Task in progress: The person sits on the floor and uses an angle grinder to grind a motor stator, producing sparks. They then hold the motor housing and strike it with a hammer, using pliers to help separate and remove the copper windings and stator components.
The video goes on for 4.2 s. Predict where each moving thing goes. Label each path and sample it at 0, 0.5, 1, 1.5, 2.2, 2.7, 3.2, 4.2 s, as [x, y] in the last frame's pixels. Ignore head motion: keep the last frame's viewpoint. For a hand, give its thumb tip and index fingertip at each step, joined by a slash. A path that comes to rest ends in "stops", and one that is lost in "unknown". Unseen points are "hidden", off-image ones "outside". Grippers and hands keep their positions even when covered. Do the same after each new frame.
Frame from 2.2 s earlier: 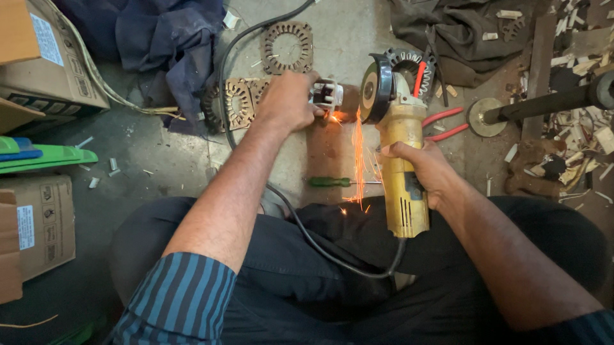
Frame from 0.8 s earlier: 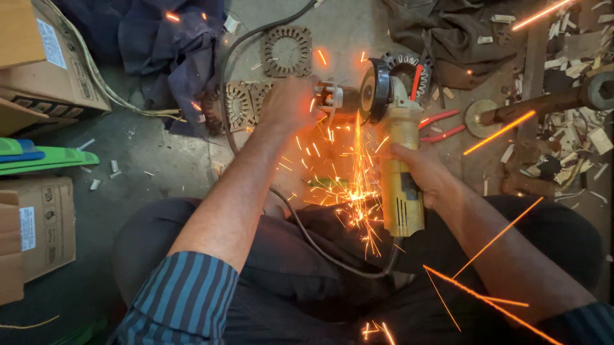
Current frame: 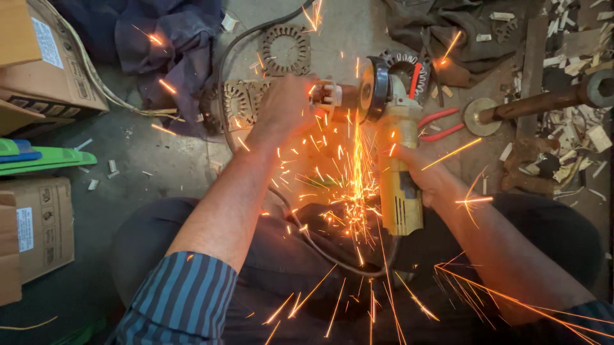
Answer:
yellow angle grinder: [397, 149] [397, 149] [398, 148] [399, 148] [397, 148] [398, 148] [402, 147] [443, 133]
motor stator with housing: [330, 96] [330, 97] [331, 96] [331, 96] [331, 96] [331, 95] [332, 98] [339, 119]
left hand: [321, 116]/[322, 82] [320, 116]/[316, 87] [322, 116]/[319, 86] [322, 116]/[317, 85] [318, 115]/[315, 88] [320, 113]/[318, 88] [320, 114]/[322, 79] [179, 288]/[234, 218]
right hand: [385, 147]/[377, 152] [384, 149]/[381, 149] [385, 149]/[385, 147] [382, 149]/[379, 155] [384, 150]/[383, 153] [384, 147]/[383, 149] [389, 146]/[385, 145] [435, 134]/[424, 127]

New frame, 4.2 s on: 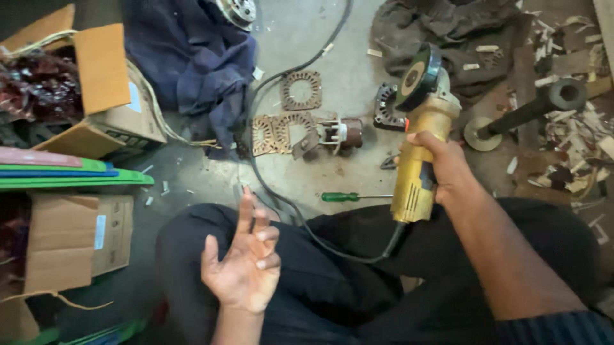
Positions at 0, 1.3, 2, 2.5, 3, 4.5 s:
yellow angle grinder: [423, 139] [411, 133] [399, 149] [394, 152] stops
motor stator with housing: [336, 133] [325, 116] [335, 113] stops
left hand: [204, 242]/[246, 195] [323, 136]/[324, 105] [338, 135]/[328, 96] stops
right hand: [414, 138]/[409, 136] [401, 132]/[396, 134] [388, 149]/[388, 147] [383, 155]/[382, 151] [381, 156]/[381, 155] [380, 158]/[380, 159]

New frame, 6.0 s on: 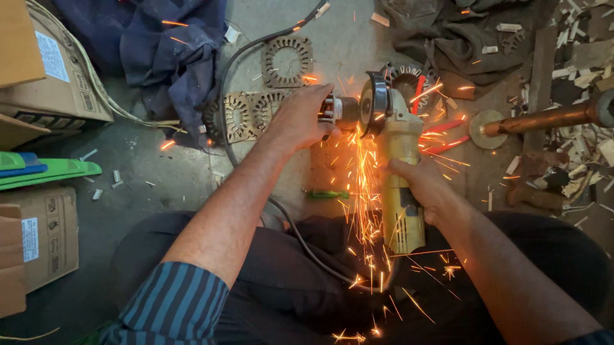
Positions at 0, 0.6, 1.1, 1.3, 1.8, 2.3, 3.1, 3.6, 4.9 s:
yellow angle grinder: [399, 163] [399, 162] [399, 161] [400, 163] [448, 153] [440, 157] [438, 157] [351, 26] [259, 16]
motor stator with housing: [335, 111] [335, 111] [336, 112] [338, 112] [362, 182] stops
red-handled pliers: [436, 140] [436, 140] [436, 140] [436, 140] [436, 140] [436, 140] [436, 140] [436, 140] [409, 155]
left hand: [337, 134]/[331, 84] [338, 136]/[333, 83] [339, 137]/[333, 85] [342, 134]/[335, 81] [391, 174]/[371, 142] [442, 319]/[429, 271] [417, 284]/[415, 226] [343, 123]/[314, 86] [349, 153]/[334, 96]
right hand: [386, 166]/[388, 166] [384, 166]/[384, 166] [382, 167]/[384, 169] [384, 167]/[382, 173] [446, 161]/[426, 155] [441, 165]/[428, 155] [447, 160]/[414, 155] [343, 31]/[326, 29] [444, 157]/[431, 155]

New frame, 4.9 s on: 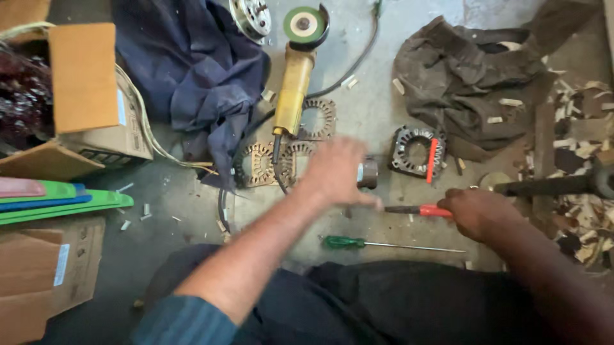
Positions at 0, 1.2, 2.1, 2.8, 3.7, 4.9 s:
motor stator with housing: [357, 173] [349, 187] [342, 194] [361, 191] [377, 240] [364, 222]
red-handled pliers: [424, 210] [408, 209] [395, 216] [445, 201] [431, 196] [410, 186]
left hand: [370, 204]/[358, 153] [345, 204]/[364, 162] [332, 199]/[356, 170] [369, 215]/[374, 176] [383, 279]/[375, 217] [378, 245]/[361, 219]
right hand: [457, 214]/[445, 211] [436, 223]/[408, 207] [425, 236]/[405, 214] [475, 222]/[459, 205] [455, 219]/[442, 208] [401, 242]/[396, 202]

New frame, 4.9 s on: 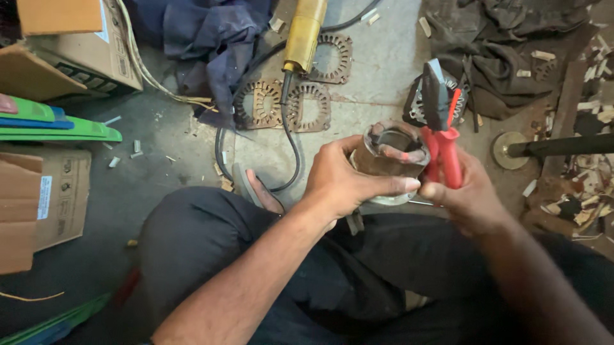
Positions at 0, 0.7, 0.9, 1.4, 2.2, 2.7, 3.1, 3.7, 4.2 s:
motor stator with housing: [389, 165] [398, 154] [422, 147] [415, 143] [365, 125] [359, 118] [355, 115] [354, 117] [356, 120]
red-handled pliers: [441, 129] [460, 135] [473, 138] [463, 142] [415, 143] [503, 200] [498, 177] [428, 126] [475, 121]
left hand: [406, 187]/[385, 161] [431, 197]/[365, 105] [417, 200]/[404, 102] [421, 179]/[395, 101] [394, 143]/[340, 111] [382, 131]/[338, 111] [376, 131]/[328, 105] [387, 138]/[359, 106] [379, 131]/[339, 105]
right hand: [424, 188]/[420, 148] [430, 158]/[424, 122] [449, 147]/[448, 115] [434, 153]/[426, 135] [404, 184]/[399, 153] [427, 174]/[447, 161] [436, 164]/[468, 152] [415, 159]/[437, 127] [448, 140]/[463, 124]

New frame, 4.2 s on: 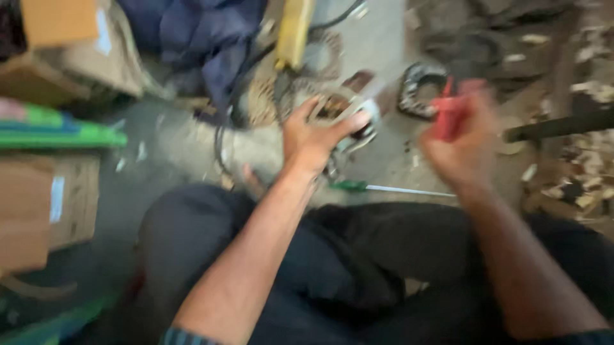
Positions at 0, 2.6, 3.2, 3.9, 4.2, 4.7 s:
motor stator with housing: [347, 112] [371, 159] [371, 159] [371, 159] [367, 154] [361, 145]
red-handled pliers: [456, 103] hidden [452, 134] stops
wooden-handled hammer: hidden hidden [34, 284] [486, 61] [521, 47] [476, 63]
left hand: [363, 118]/[326, 97] [185, 312]/[178, 306] [65, 287]/[37, 296] [385, 125]/[406, 73] [372, 184]/[408, 141] [353, 149]/[355, 127]
right hand: [432, 124]/[444, 106] [383, 152]/[392, 120] [451, 156]/[459, 118] [492, 117]/[460, 126] [519, 90]/[486, 102] [468, 107]/[449, 105]

